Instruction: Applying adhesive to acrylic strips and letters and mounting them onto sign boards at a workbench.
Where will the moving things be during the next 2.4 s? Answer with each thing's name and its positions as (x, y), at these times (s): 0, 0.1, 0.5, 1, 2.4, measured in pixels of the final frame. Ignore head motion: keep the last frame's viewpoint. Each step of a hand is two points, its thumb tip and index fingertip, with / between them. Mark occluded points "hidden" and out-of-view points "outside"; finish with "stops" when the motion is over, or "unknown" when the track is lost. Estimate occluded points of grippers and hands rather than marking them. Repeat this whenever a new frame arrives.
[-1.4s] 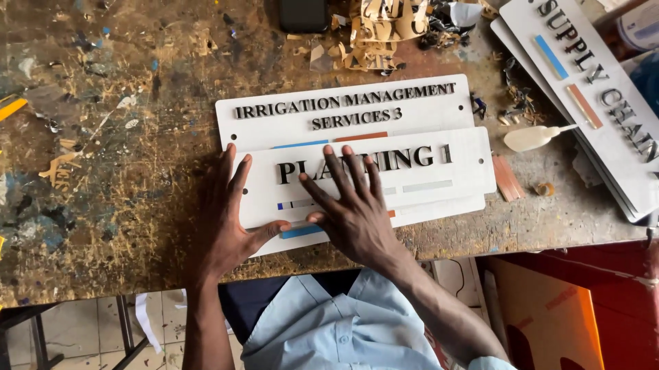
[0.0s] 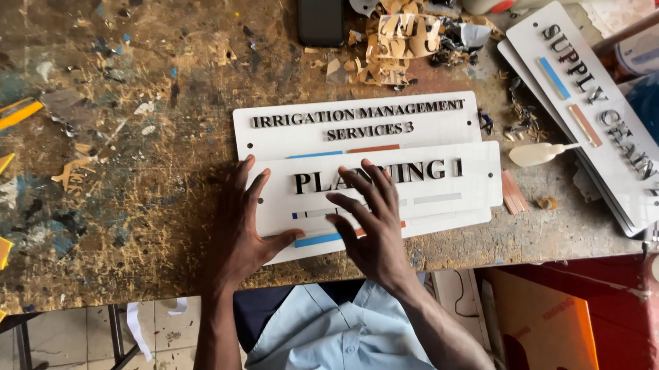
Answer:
right hand: (329, 215)/(328, 197) (341, 212)/(343, 213) (319, 230)/(310, 223) (302, 212)/(293, 215) (336, 202)/(329, 203)

